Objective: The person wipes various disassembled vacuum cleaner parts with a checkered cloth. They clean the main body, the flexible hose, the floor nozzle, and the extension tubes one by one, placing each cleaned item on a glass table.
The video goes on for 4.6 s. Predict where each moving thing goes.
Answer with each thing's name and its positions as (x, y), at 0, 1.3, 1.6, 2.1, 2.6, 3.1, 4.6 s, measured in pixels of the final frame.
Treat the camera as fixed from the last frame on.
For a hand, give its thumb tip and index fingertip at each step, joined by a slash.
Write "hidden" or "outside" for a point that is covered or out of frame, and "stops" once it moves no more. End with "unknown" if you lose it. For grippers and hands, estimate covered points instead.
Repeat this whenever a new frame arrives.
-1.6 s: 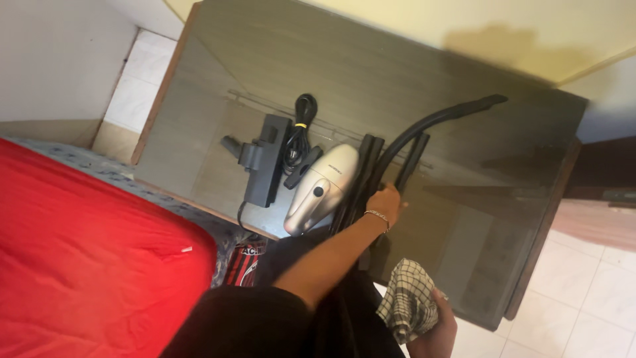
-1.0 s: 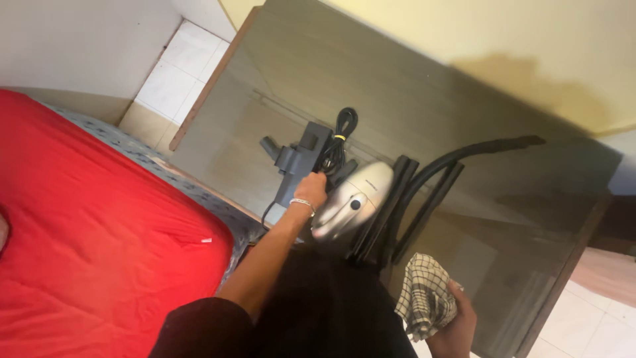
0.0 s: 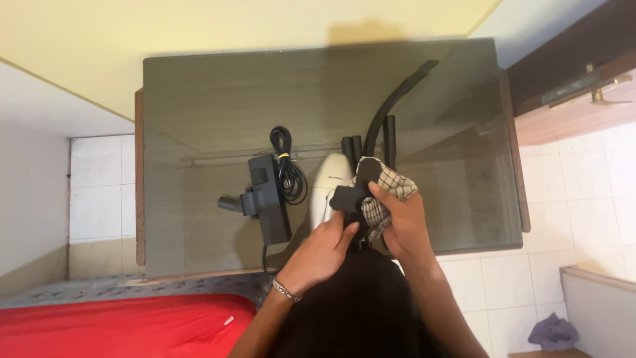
checkered cloth: (386, 194) (382, 201) (384, 221) (424, 177) (423, 183) (386, 200) (348, 224)
small black nozzle attachment: (358, 194) (363, 175) (357, 178) (390, 169) (393, 166) (378, 143) (322, 251)
left hand: (355, 225)/(341, 225) (361, 169)/(372, 155) (341, 154)/(370, 157) (382, 166)/(384, 151) (397, 163)/(389, 137) (376, 138)/(378, 109) (323, 218)/(326, 257)
right hand: (374, 186)/(372, 170) (369, 205)/(382, 182) (393, 230)/(383, 196) (424, 182)/(439, 155) (416, 182)/(421, 153) (378, 195)/(384, 182) (364, 203)/(340, 189)

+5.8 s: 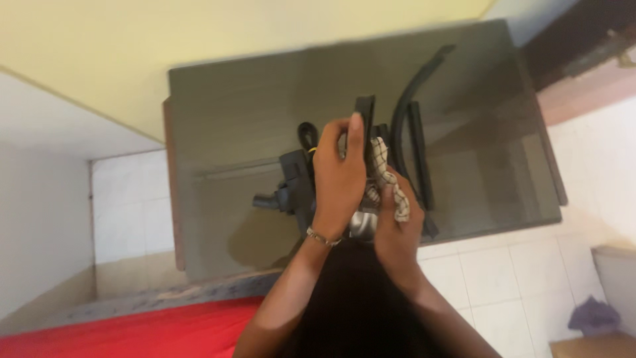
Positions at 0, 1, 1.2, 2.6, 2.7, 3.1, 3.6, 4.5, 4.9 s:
checkered cloth: (389, 181) (399, 175) (435, 188) (448, 146) (451, 136) (417, 186) (452, 173) (464, 164) (469, 145)
small black nozzle attachment: (365, 134) (360, 121) (361, 135) (395, 145) (415, 144) (382, 139) (410, 132) (432, 167) (450, 192)
left hand: (355, 121)/(357, 127) (327, 105)/(352, 106) (357, 112)/(355, 115) (396, 147)/(390, 147) (413, 155)/(403, 151) (363, 116)/(363, 112) (391, 116)/(383, 111) (418, 150)/(418, 147) (442, 179)/(448, 174)
right hand: (389, 185)/(383, 165) (402, 197)/(384, 179) (455, 155)/(433, 153) (420, 175)/(415, 130) (436, 153)/(436, 110) (428, 194)/(411, 165) (461, 177)/(440, 150) (493, 126)/(452, 116) (501, 100)/(461, 84)

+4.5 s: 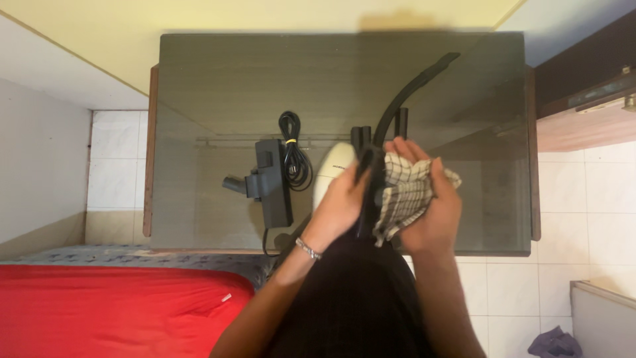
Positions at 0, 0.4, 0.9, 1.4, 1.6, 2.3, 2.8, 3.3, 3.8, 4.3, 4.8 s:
checkered cloth: (407, 194) (409, 177) (396, 155) (345, 171) (342, 199) (384, 258) (415, 222) (420, 227) (411, 236) (433, 238) (432, 203)
small black nozzle attachment: (371, 192) (382, 220) (357, 217) (328, 184) (315, 184) (381, 190) (425, 168) (421, 175) stops
black extension tube: (367, 137) (367, 137) (367, 137) (367, 137) (367, 137) (367, 137) (367, 137) (367, 137) (373, 162) (376, 163) (443, 152)
left hand: (368, 169)/(372, 165) (386, 204)/(398, 198) (356, 196)/(375, 193) (317, 152)/(331, 146) (297, 149)/(302, 144) (373, 171)/(371, 158) (390, 207)/(386, 203) (379, 212)/(372, 213) (377, 214)/(365, 213) (376, 207)/(363, 207) (405, 224)/(408, 222)
right hand: (440, 161)/(406, 141) (444, 137)/(415, 110) (448, 131)/(421, 114) (366, 172)/(342, 153) (343, 186)/(326, 173) (387, 211)/(389, 212) (421, 186)/(435, 194) (413, 198)/(426, 208) (402, 224)/(413, 222) (442, 231)/(431, 237) (475, 189)/(429, 185)

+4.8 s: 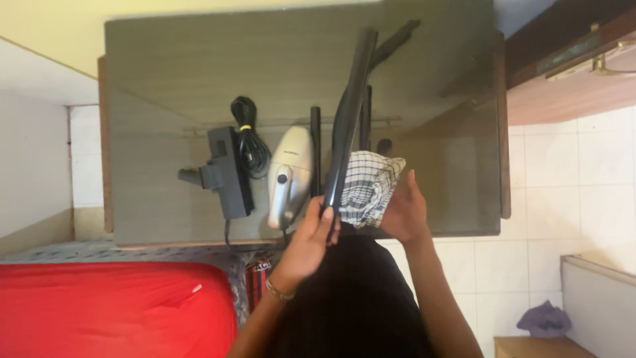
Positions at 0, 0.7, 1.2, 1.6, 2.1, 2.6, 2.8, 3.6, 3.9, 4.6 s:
checkered cloth: (369, 187) (340, 176) (368, 143) (384, 132) (372, 111) (310, 100) (267, 134) (271, 212) (273, 228) (274, 259)
black extension tube: (349, 134) (359, 154) (313, 199) (308, 204) (296, 196) (285, 174) (282, 126) (254, 160) (249, 149) (227, 138)
left hand: (332, 209)/(339, 207) (322, 213)/(333, 222) (279, 233)/(281, 262) (270, 242)/(286, 242) (242, 239)/(251, 265) (263, 237)/(272, 238) (269, 207)/(280, 219) (266, 134)/(275, 137) (243, 89)/(260, 116) (148, 48)/(201, 68)
right hand: (410, 171)/(366, 169) (375, 173)/(333, 150) (375, 129)/(365, 141) (380, 117)/(378, 121) (378, 103)/(363, 114) (291, 103)/(288, 99) (249, 135)/(256, 125) (248, 218)/(256, 199) (254, 244)/(262, 227) (258, 272)/(264, 247)

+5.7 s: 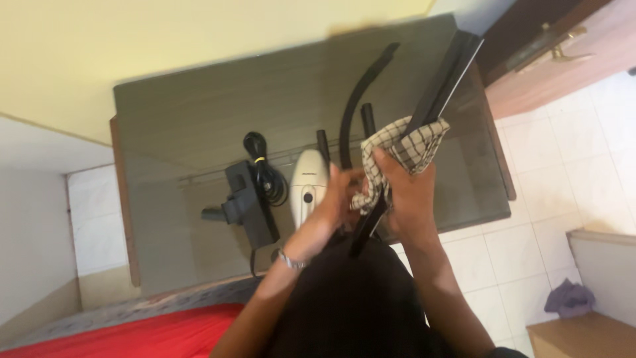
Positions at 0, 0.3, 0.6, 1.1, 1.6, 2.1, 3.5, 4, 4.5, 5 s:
checkered cloth: (399, 154) (399, 147) (431, 134) (439, 134) (448, 131) (482, 118) (306, 220) (297, 252) (277, 263) (287, 195)
black extension tube: (412, 139) (405, 152) (377, 207) (379, 212) (380, 213) (397, 197) (266, 193) (152, 218) (113, 209) (233, 181)
left hand: (335, 164)/(370, 171) (353, 197)/(370, 222) (338, 235)/(350, 263) (326, 245)/(331, 280) (327, 246)/(331, 282) (335, 253)/(346, 260) (277, 195)/(291, 193) (106, 209)/(139, 197) (146, 225)/(160, 198) (228, 222)/(241, 220)
right hand: (377, 153)/(378, 147) (384, 140)/(384, 138) (418, 124)/(413, 127) (431, 123)/(424, 127) (442, 120)/(432, 127) (464, 104)/(456, 106) (298, 236)/(295, 196) (284, 269)/(288, 250) (267, 271)/(268, 264) (299, 175)/(278, 170)

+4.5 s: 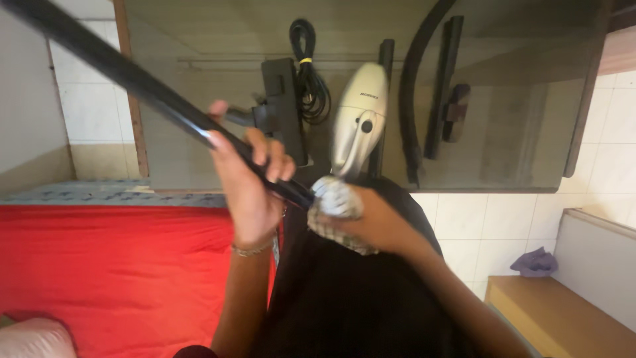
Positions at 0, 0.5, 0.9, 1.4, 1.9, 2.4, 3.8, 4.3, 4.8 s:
checkered cloth: (336, 211) (382, 138) (353, 95) (309, 124) (285, 190) (326, 151) (279, 151) (295, 186) (344, 193)
black extension tube: (164, 102) (317, 102) (310, 156) (285, 209) (292, 188) (305, 185) (264, 118) (240, 128) (279, 120)
left hand: (207, 135)/(222, 102) (302, 154)/(314, 154) (280, 170)/(293, 211) (243, 238)/(260, 272) (263, 223)/(281, 245) (276, 226)/(265, 215) (253, 133)/(267, 133) (201, 100)/(236, 107) (236, 86)/(272, 96)
right hand: (326, 217)/(322, 208) (417, 117)/(375, 101) (352, 55)/(347, 68) (285, 168)/(277, 135) (267, 200)/(265, 191) (309, 144)/(311, 145) (266, 168)/(272, 163) (282, 209)/(287, 203) (329, 204)/(331, 196)

